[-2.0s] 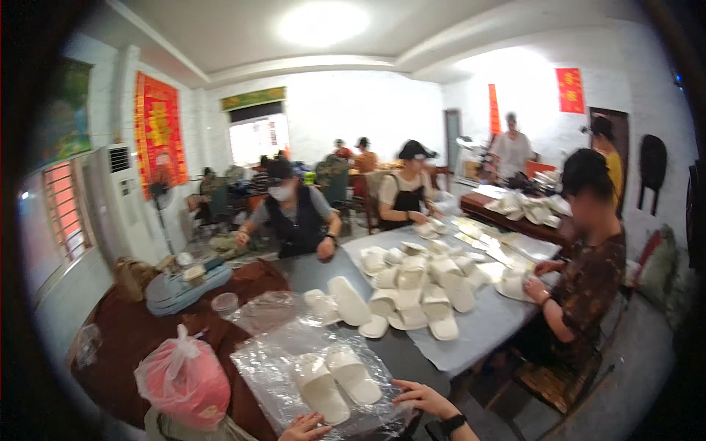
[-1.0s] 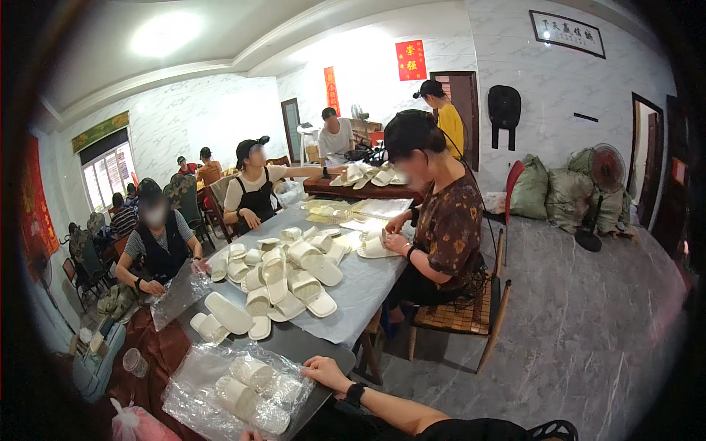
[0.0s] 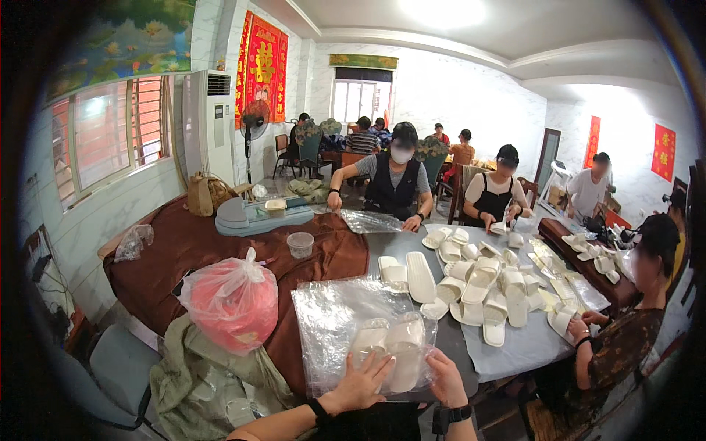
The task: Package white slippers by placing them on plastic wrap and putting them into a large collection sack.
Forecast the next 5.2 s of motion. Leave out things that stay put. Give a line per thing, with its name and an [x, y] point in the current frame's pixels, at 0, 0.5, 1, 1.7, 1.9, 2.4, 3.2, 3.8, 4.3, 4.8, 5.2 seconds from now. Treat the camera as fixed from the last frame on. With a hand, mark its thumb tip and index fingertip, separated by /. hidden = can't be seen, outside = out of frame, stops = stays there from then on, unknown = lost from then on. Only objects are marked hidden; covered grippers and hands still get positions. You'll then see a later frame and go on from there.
white slipper pair in clear plastic bag: [388, 351] [374, 337] [248, 363] [210, 418] [204, 405] [191, 393] [230, 401] [224, 398] [246, 402] [238, 409] [236, 405]
left hand: [386, 397]/[391, 363] [358, 379]/[364, 356] [228, 374]/[226, 356] [195, 415]/[194, 398] [193, 399]/[192, 386] [182, 390]/[178, 374] [252, 416]/[250, 396] [278, 396]/[270, 384] [266, 416]/[268, 399] [225, 412]/[213, 392] [188, 427]/[163, 402]
right hand: [428, 358]/[422, 348] [406, 366]/[397, 343] [377, 382]/[382, 360] [399, 369]/[401, 359] [392, 370]/[395, 361] [400, 366]/[399, 360] [398, 376]/[398, 373] [397, 373]/[397, 370] [398, 377]/[397, 365] [385, 379]/[391, 366] [396, 373]/[402, 362]

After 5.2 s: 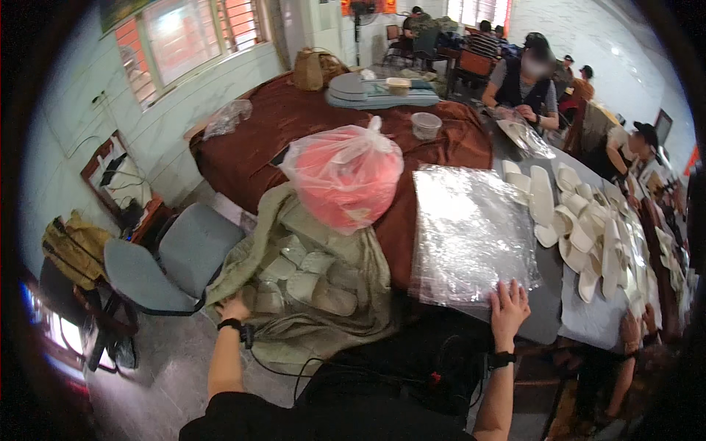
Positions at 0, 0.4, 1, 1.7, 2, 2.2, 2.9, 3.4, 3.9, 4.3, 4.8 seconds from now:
pair of white slippers: hidden [611, 258] [611, 258] [611, 258] [611, 258] [611, 258] [599, 258] [599, 237] [566, 288] [568, 296] [565, 295]
left hand: [256, 314]/[236, 287] [313, 298]/[318, 286] [448, 287]/[463, 276] [440, 292]/[455, 280] [437, 297]/[454, 282] [438, 296]/[454, 281] [439, 299]/[456, 281] [441, 297]/[457, 281] [444, 293]/[458, 278] [446, 291]/[460, 273] [445, 288]/[462, 270]
right hand: [492, 296]/[500, 285] [494, 291]/[498, 284] [487, 282]/[495, 282] [532, 284]/[538, 272] [582, 268]/[585, 261] [582, 252]/[585, 243] [599, 252]/[613, 237] [610, 240]/[612, 232] [567, 295]/[572, 279] [561, 307]/[570, 294] [555, 306]/[557, 302]

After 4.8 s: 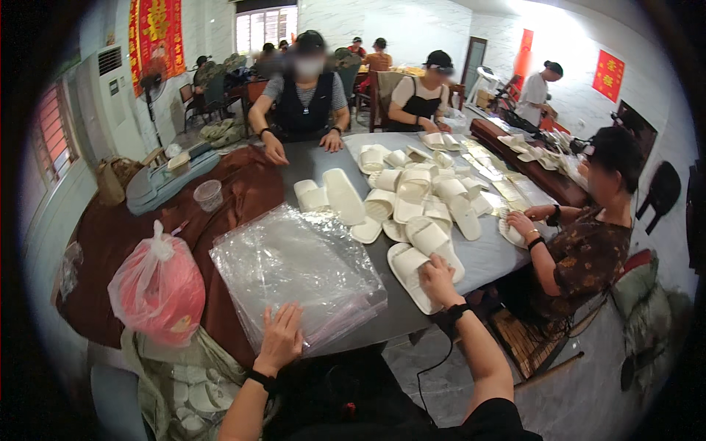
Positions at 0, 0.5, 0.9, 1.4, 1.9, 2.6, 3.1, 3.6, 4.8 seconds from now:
pair of white slippers: [425, 262] [414, 305] [361, 337] [355, 309] [351, 278] [351, 282] [351, 282] [354, 288] [279, 350]
clear plastic bag: [298, 278] [298, 278] [290, 269] [342, 286] [353, 288] [358, 307] [352, 302] [353, 295] [281, 345]
left hand: [298, 332]/[299, 309] [313, 337]/[298, 299] [318, 334]/[307, 299] [319, 343]/[343, 317] [327, 359]/[351, 335] [314, 352]/[337, 334] [314, 354]/[321, 344] [310, 332]/[301, 301] [207, 407]/[191, 392]
right hand: [423, 276]/[422, 271] [430, 321]/[419, 307] [373, 354]/[368, 349] [355, 324]/[358, 316] [336, 292]/[346, 276] [427, 340]/[419, 329] [406, 333]/[401, 325] [386, 331]/[382, 305] [326, 325]/[309, 331]

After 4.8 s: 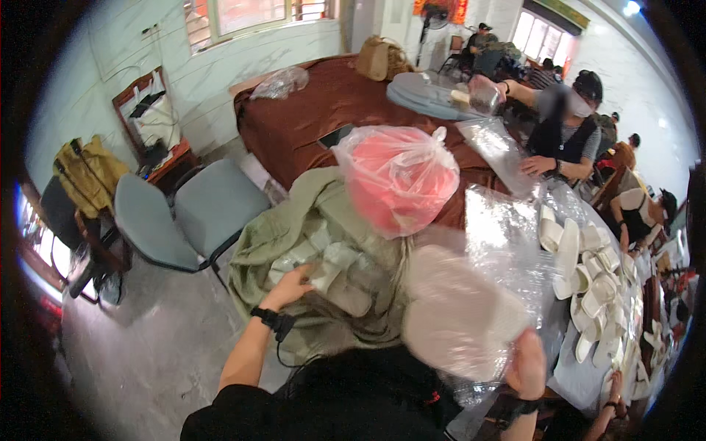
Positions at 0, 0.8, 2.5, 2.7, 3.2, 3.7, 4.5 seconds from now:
pair of white slippers: [463, 314] [306, 268] [347, 284] stops
clear plastic bag: [463, 311] [307, 268] [347, 284] stops
single white slipper: hidden hidden hidden hidden [612, 316] [612, 316] [591, 296]
left hand: [313, 287]/[311, 264] [271, 255]/[268, 225] [349, 315]/[369, 278] [413, 332]/[452, 307] [477, 323]/[503, 311] [463, 311]/[476, 287] [456, 320]/[471, 297]
right hand: [526, 329]/[506, 322] [325, 284]/[316, 272] [422, 437]/[422, 425] unknown

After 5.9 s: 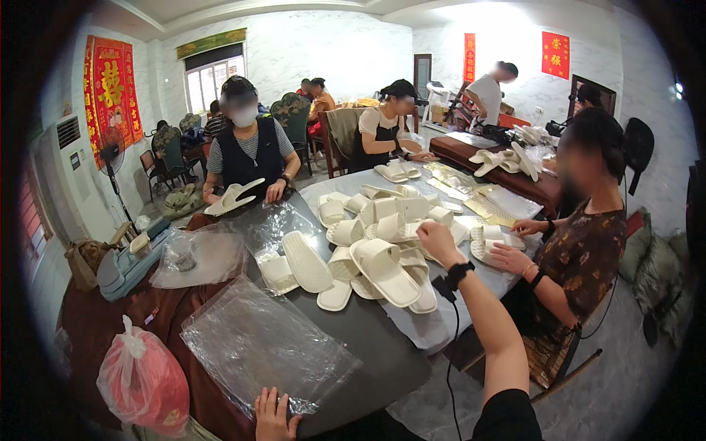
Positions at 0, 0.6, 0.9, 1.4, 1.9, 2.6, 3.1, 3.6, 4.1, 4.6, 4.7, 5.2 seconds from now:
pair of white slippers: [399, 215] [396, 218] [410, 189] [414, 247] [380, 364] [401, 373] [390, 397] [380, 350] [380, 359] stops
clear plastic bag: [268, 347] [268, 347] [268, 347] [268, 347] [268, 347] [270, 357] [266, 356] [240, 365] [255, 366] [258, 358] [260, 361] [263, 351]
left hand: [298, 416]/[285, 396] [303, 422]/[290, 400] [301, 420]/[289, 400] [304, 413]/[291, 394] [297, 418]/[312, 400] [306, 427]/[300, 409] [308, 439]/[309, 410] [221, 422]/[226, 412] [281, 433]/[289, 425] [310, 427]/[293, 405] [308, 429]/[297, 412] [285, 416]/[292, 393]
right hand: [423, 232]/[417, 234] [409, 227]/[400, 227] [421, 201]/[414, 191] [436, 262]/[429, 254] [384, 365]/[381, 360] [415, 381]/[408, 360] [404, 406]/[395, 396] [380, 365]/[373, 355] [276, 432]/[261, 388] [295, 410]/[289, 370] [312, 402]/[307, 355] [326, 372]/[321, 354]

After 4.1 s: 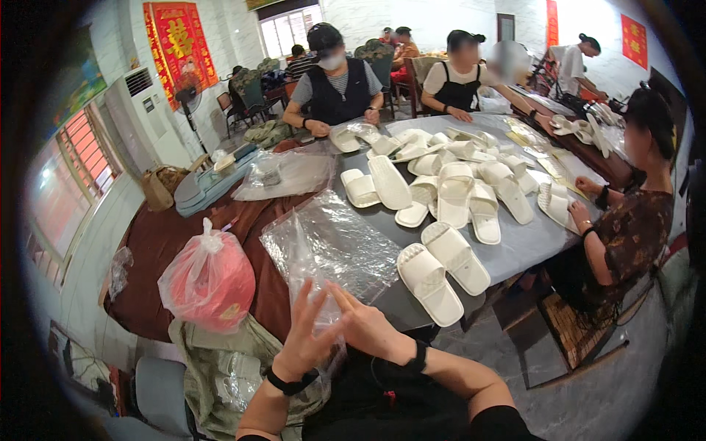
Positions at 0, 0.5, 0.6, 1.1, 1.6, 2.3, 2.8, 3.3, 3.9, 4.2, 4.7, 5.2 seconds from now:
pair of white slippers: [443, 272] [443, 272] [443, 272] [443, 272] [443, 271] [402, 334] [416, 318] [377, 277] [378, 269] stops
clear plastic bag: [329, 265] [333, 259] [334, 261] [334, 260] [340, 264] [338, 255] [345, 261] [375, 276] [387, 281] [390, 291] [393, 294] [384, 274]
left hand: [337, 328]/[349, 317] [363, 331]/[358, 298] [361, 333]/[361, 304] [340, 324]/[354, 300] [353, 317]/[358, 296] [356, 309]/[358, 294] [372, 318]/[375, 297] [389, 332]/[401, 309] [352, 330]/[368, 301] [350, 339]/[374, 318] [358, 351]/[379, 334] [357, 336]/[358, 332]
right hand: [330, 332]/[330, 283] [356, 309]/[360, 271] [375, 301]/[381, 257] [390, 285]/[388, 270] [442, 283]/[436, 273] [415, 353]/[405, 345] [411, 338]/[406, 331] [373, 308]/[368, 289] [399, 308]/[403, 279] [439, 334]/[444, 311] [480, 311]/[462, 295] [454, 304]/[458, 304]

